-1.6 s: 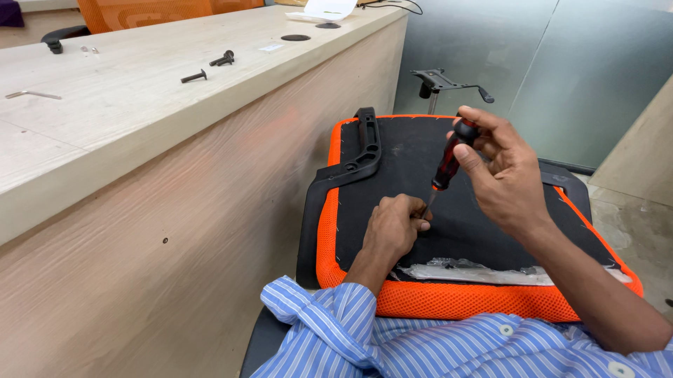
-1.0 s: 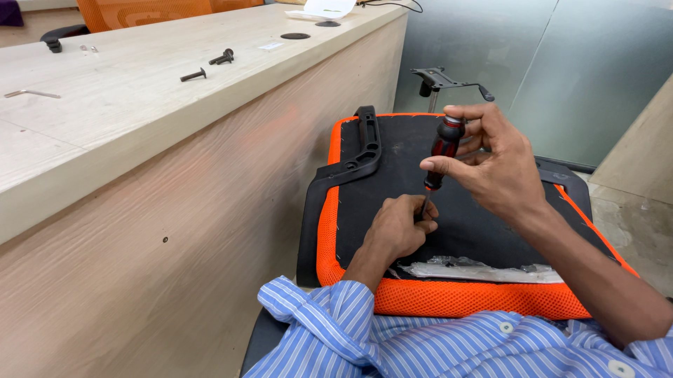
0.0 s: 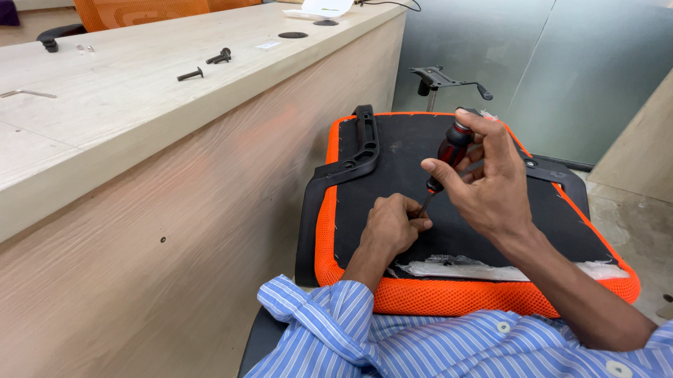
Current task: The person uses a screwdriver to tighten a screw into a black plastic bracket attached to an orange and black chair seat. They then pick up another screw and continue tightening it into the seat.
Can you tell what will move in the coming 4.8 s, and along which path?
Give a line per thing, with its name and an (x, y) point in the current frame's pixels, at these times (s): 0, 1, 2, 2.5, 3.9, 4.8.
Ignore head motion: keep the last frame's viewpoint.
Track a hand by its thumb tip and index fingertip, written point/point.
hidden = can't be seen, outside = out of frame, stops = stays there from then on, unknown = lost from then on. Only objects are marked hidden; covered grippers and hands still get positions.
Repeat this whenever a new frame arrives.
red and black screwdriver: (445, 165) (461, 170) (442, 165) (433, 169) (436, 167) (432, 162)
right hand: (427, 165)/(458, 115) (448, 156)/(480, 118) (432, 163)/(463, 132) (414, 165)/(439, 130) (425, 158)/(443, 122) (430, 155)/(440, 113)

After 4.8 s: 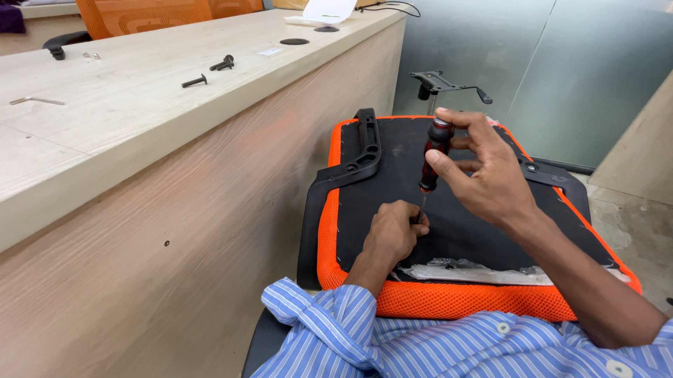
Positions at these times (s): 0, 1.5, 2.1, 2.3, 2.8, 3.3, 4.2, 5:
left hand: (425, 232)/(425, 231) (417, 232)/(425, 221) (399, 220)/(413, 206) (399, 218)/(412, 206) (429, 229)/(428, 215) (427, 230)/(429, 221) (422, 233)/(426, 226) (416, 236)/(426, 231)
right hand: (429, 157)/(439, 116) (438, 155)/(441, 115) (429, 156)/(446, 111) (435, 154)/(447, 104) (424, 156)/(456, 110) (443, 138)/(449, 112) (435, 148)/(458, 120) (444, 157)/(444, 131)

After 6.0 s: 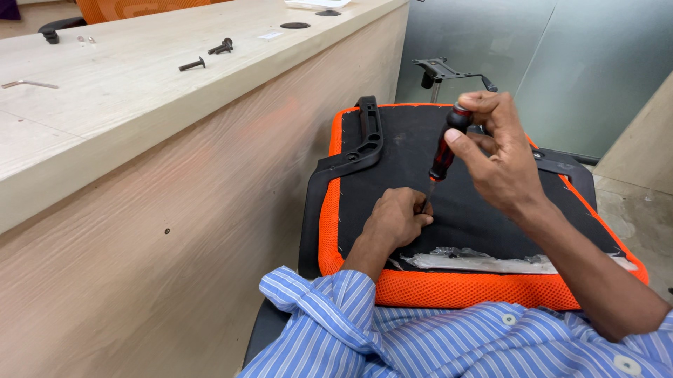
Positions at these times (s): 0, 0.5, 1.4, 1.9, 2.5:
right hand: (447, 133)/(463, 104) (447, 134)/(457, 112) (429, 154)/(469, 108) (435, 155)/(427, 111) (436, 150)/(453, 104)

